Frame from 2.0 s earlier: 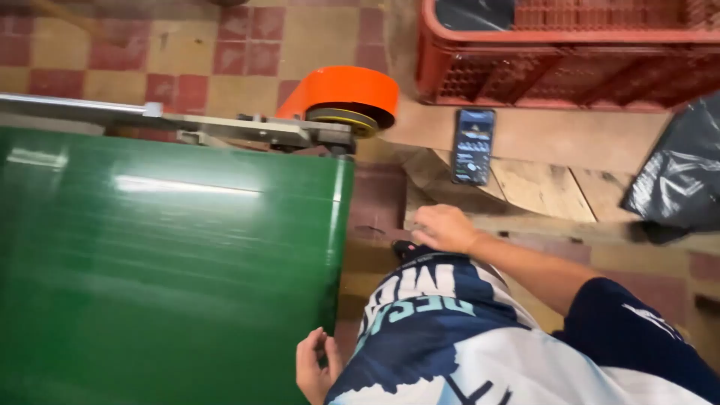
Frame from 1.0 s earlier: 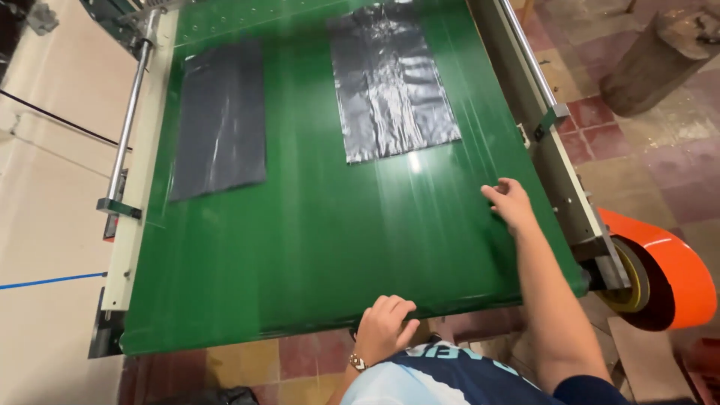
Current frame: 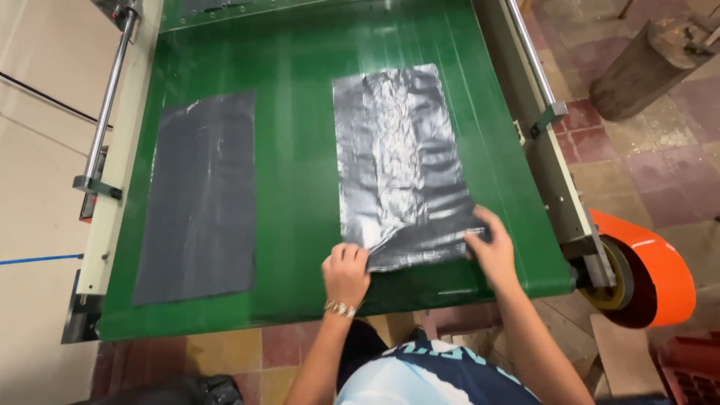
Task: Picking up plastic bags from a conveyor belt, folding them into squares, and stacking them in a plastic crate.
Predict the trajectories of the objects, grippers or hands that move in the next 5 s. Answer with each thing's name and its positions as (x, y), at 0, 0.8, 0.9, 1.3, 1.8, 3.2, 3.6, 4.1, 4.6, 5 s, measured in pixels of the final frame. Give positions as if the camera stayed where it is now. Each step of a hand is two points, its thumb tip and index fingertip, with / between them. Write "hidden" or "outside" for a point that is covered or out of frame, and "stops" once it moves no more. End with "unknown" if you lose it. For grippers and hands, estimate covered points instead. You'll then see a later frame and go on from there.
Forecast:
black plastic bag: (403, 169) (391, 183) (391, 181) (387, 176) (385, 194) (402, 223) (418, 216) (405, 217) stops
left hand: (361, 264)/(365, 258) (345, 142)/(339, 138) (345, 146)/(334, 131) (331, 163)/(356, 168) (334, 183)/(338, 188) (384, 239)/(377, 239) (384, 205)/(382, 207) (248, 286)/(235, 276) (177, 309)/(155, 295) (145, 311)/(138, 308)
right hand: (466, 236)/(473, 212) (424, 133)/(427, 125) (419, 133)/(424, 120) (410, 133)/(413, 124) (445, 209)/(436, 202) (402, 270)/(385, 257) (433, 241)/(432, 231) (277, 306)/(256, 282) (225, 271)/(227, 265) (217, 283)/(223, 278)

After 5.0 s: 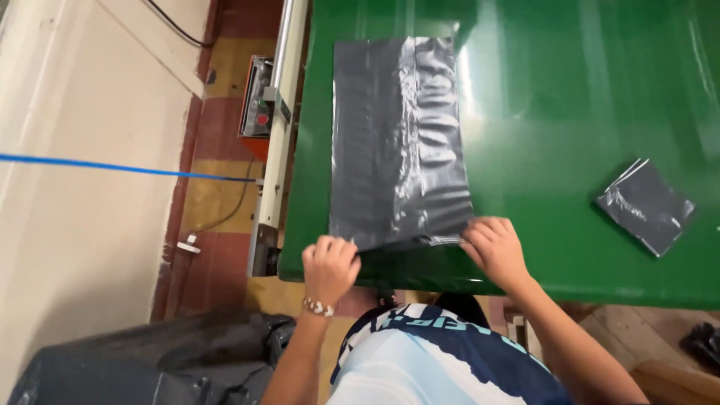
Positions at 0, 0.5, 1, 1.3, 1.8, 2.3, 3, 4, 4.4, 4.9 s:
black plastic bag: (399, 144) (416, 170) (409, 169) (408, 175) (409, 180) (401, 184) (418, 177) (481, 200) (655, 213) (614, 201)
left hand: (357, 257)/(353, 253) (375, 130)/(369, 122) (394, 123)/(388, 119) (335, 125)/(379, 131) (341, 155)/(336, 150) (380, 154)/(379, 135) (384, 219)/(377, 218) (487, 193)/(478, 187) (662, 185)/(645, 179) (620, 178)/(607, 157)
right hand: (458, 243)/(463, 239) (479, 129)/(481, 124) (438, 111)/(450, 104) (454, 142)/(457, 133) (475, 152)/(471, 151) (440, 144)/(440, 123) (412, 230)/(402, 198) (510, 219)/(518, 207) (692, 221)/(705, 222) (668, 219)/(683, 219)

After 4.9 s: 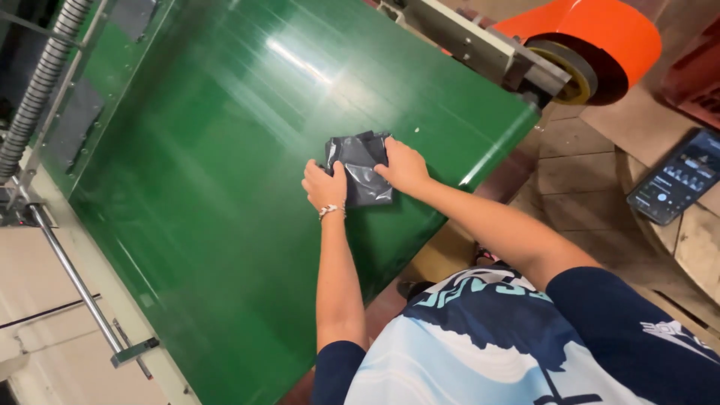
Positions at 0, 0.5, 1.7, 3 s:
black plastic bag: (360, 172) (403, 193) outside outside
left hand: (338, 164)/(314, 162) (385, 182)/(381, 173) (459, 209)/(459, 195) (412, 249)/(408, 236)
right hand: (376, 170)/(388, 155) (403, 184)/(396, 165) outside (673, 149)/outside

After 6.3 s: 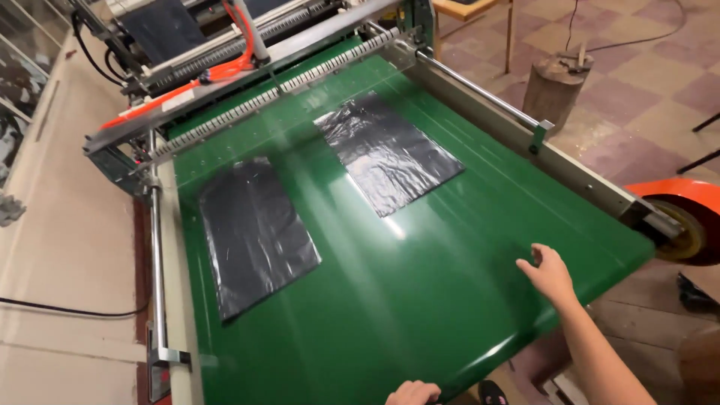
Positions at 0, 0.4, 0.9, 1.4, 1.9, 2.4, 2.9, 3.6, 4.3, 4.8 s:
black plastic bag: (388, 153) (439, 209) (441, 207) (443, 198) (459, 236) (438, 239) (437, 232) (444, 252) (450, 250) (472, 264)
left hand: (442, 403)/(435, 401) (482, 380)/(479, 358) (497, 322)/(486, 305) (455, 294)/(448, 285) (430, 292)/(431, 286) (383, 212)/(372, 215) (385, 224)/(404, 233) (428, 253)/(409, 235) (424, 293)/(416, 295) (441, 255)/(442, 265)
right hand: (518, 260)/(533, 247) (521, 240)/(549, 240) (517, 239)/(534, 232) (517, 215)/(529, 193) (547, 256)/(543, 253) (448, 184)/(463, 180) (448, 190)/(449, 181) (459, 252)/(451, 231) (451, 295)/(429, 265) (491, 278)/(480, 275)

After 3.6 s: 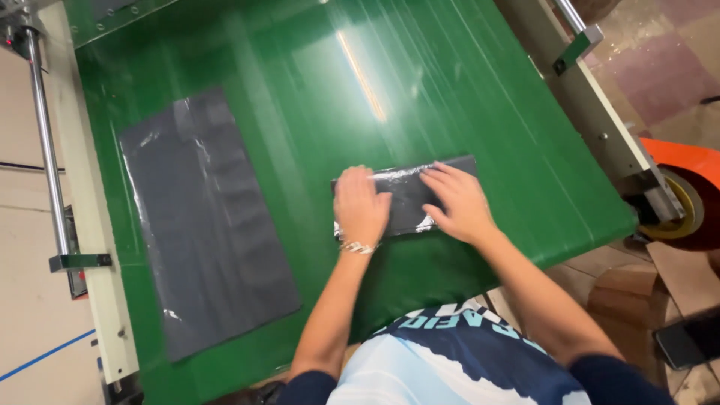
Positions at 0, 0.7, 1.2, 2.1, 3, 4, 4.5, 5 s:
black plastic bag: (405, 200) (414, 193) (435, 213) stops
black plastic bag: (207, 223) (207, 223) (207, 223) (202, 227) (230, 252) (283, 268) (283, 293) (280, 293)
left hand: (387, 194)/(368, 170) (374, 235)/(364, 236) (401, 200)/(401, 207) (290, 329)/(265, 310) (208, 381)/(207, 372) (202, 270)/(192, 264) (178, 320)/(212, 300) (281, 307)/(257, 281)
right hand: (422, 205)/(419, 177) (402, 243)/(385, 208) (452, 228)/(442, 221) (284, 295)/(273, 268) (313, 320)/(302, 313) (273, 205)/(278, 191) (317, 294)/(303, 300) (236, 322)/(229, 284)

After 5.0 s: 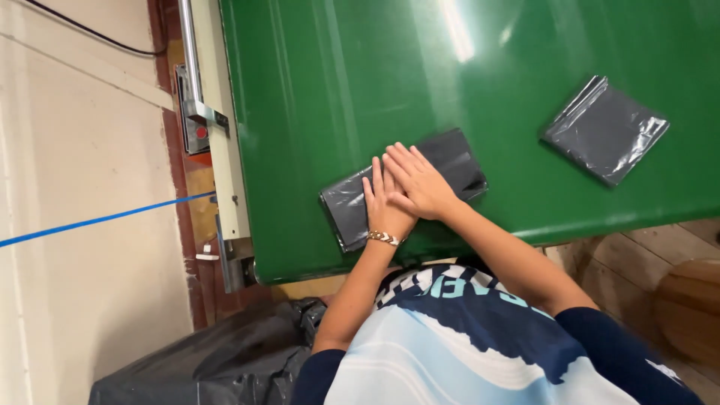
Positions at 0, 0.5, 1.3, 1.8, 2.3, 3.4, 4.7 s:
black plastic bag: (403, 189) (408, 181) (422, 186) (587, 163) (613, 131) outside outside
left hand: (421, 196)/(401, 164) (370, 237)/(361, 239) (402, 183)/(386, 171) (558, 156)/(536, 147) (598, 115)/(584, 100) outside outside
right hand: (384, 196)/(382, 157) (395, 242)/(379, 204) (444, 200)/(438, 198) (604, 179)/(648, 142) (646, 142)/(680, 111) outside outside

